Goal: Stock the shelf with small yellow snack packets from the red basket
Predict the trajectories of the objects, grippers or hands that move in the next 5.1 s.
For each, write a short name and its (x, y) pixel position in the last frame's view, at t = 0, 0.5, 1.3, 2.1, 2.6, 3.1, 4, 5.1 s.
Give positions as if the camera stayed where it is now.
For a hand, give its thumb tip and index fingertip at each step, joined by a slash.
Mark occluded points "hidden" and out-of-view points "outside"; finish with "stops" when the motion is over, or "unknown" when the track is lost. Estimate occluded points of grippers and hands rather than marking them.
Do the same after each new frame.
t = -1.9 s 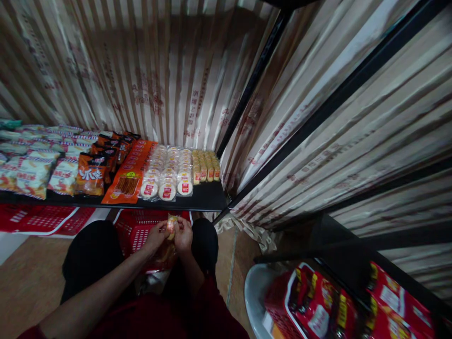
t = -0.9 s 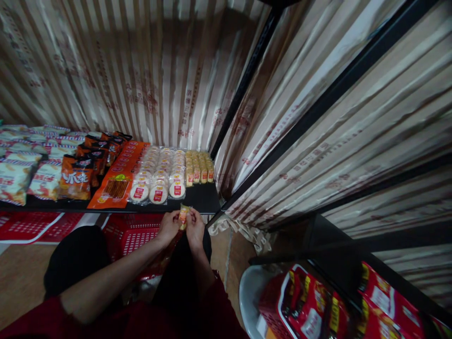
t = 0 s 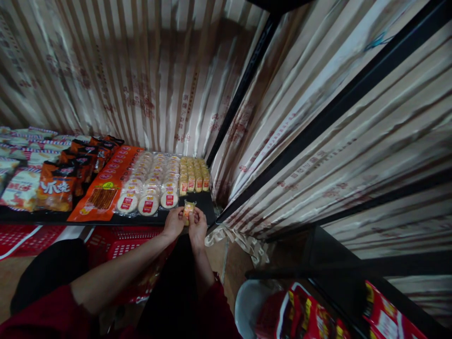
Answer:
small yellow snack packet: (188, 213) (191, 207) (193, 205) (194, 197) (194, 194) (193, 190) (192, 187) (192, 186)
left hand: (184, 218)/(188, 210) (185, 212)/(189, 206) (188, 206)/(191, 204) (190, 201)/(192, 199) (194, 200)/(199, 198) (194, 197)/(199, 193) stops
right hand: (192, 213)/(193, 209) (194, 209)/(195, 206) (192, 209)/(195, 204) (194, 203)/(197, 197) (194, 200)/(197, 193) (193, 197)/(196, 190) (194, 196)/(195, 190) (194, 197)/(191, 194)

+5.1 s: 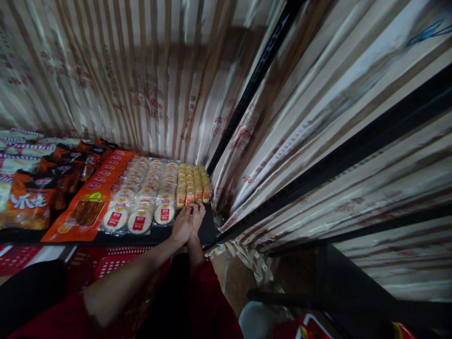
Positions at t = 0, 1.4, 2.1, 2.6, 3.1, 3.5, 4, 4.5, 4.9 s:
left hand: (191, 215)/(196, 207) (165, 251)/(171, 246) (162, 231)/(170, 223) (193, 187)/(196, 178) (203, 180)/(202, 173) (202, 183)/(201, 175) (207, 173)/(205, 168) (208, 180)/(208, 176) (208, 178)/(206, 173)
right hand: (192, 210)/(189, 206) (169, 242)/(166, 235) (179, 222)/(183, 209) (195, 192)/(206, 186) (191, 192)/(205, 187) (191, 192)/(206, 186) (199, 193)/(210, 188) stops

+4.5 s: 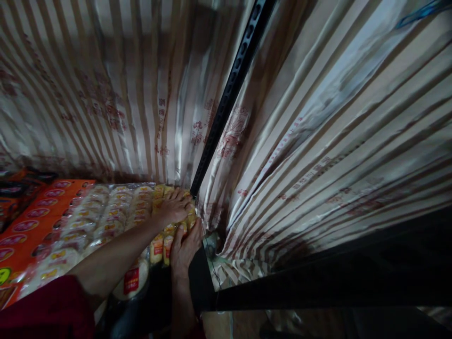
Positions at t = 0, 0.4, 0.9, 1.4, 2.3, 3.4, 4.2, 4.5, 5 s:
left hand: (191, 204)/(191, 197) (191, 203)/(188, 194) (177, 197)/(174, 188) (178, 200)/(173, 190) (186, 207)/(186, 196) (180, 209)/(179, 198) (174, 210)/(171, 198) (181, 209)/(180, 197) (187, 211)/(188, 201)

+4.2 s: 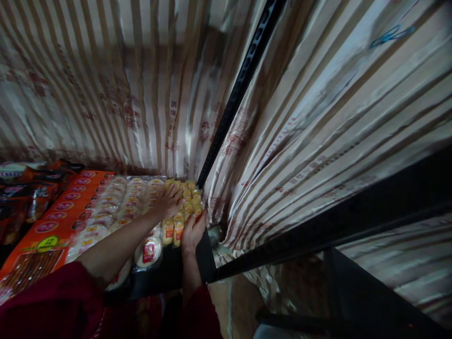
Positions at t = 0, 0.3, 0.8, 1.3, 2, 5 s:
left hand: (183, 200)/(180, 190) (189, 200)/(188, 190) (194, 201)/(195, 194) (177, 228)/(177, 211) (177, 234)/(173, 212) (178, 233)/(174, 211)
right hand: (195, 217)/(204, 210) (195, 216)/(204, 210) (196, 215)/(202, 209) (202, 209)/(204, 205) (202, 202)/(201, 198) (200, 187)/(187, 189)

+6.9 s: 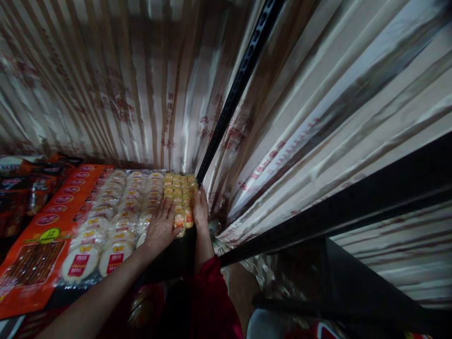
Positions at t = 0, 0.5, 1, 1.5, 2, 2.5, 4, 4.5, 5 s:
left hand: (177, 225)/(174, 204) (177, 226)/(174, 204) (171, 244)/(178, 229) (167, 262)/(177, 241) (170, 257)/(177, 239) (175, 251)/(180, 233) (167, 232)/(171, 211) (168, 229)/(172, 209) (169, 234)/(175, 214)
right hand: (200, 192)/(200, 186) (198, 220)/(201, 209) (188, 232)/(190, 222) (182, 240)/(185, 226) (181, 241)/(184, 227) (184, 240)/(185, 227) (178, 236)/(182, 228) stops

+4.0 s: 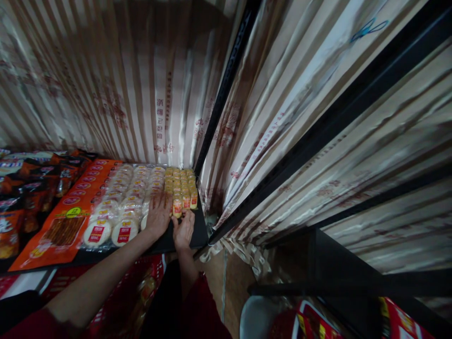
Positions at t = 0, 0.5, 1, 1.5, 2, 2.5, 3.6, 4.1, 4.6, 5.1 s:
left hand: (168, 213)/(171, 196) (169, 211)/(172, 195) (169, 214)/(174, 199) (176, 226)/(181, 216) (184, 229)/(187, 214) (189, 226)/(193, 209) (187, 224)/(190, 210) (186, 223)/(190, 210) (180, 231)/(185, 221) (178, 230)/(183, 218)
right hand: (177, 218)/(181, 211) (178, 218)/(182, 211) (178, 219)/(179, 213) (190, 218)/(186, 213) (192, 214)/(189, 210) (195, 210)/(193, 205) (195, 201)/(196, 194) (193, 203)/(197, 194) stops

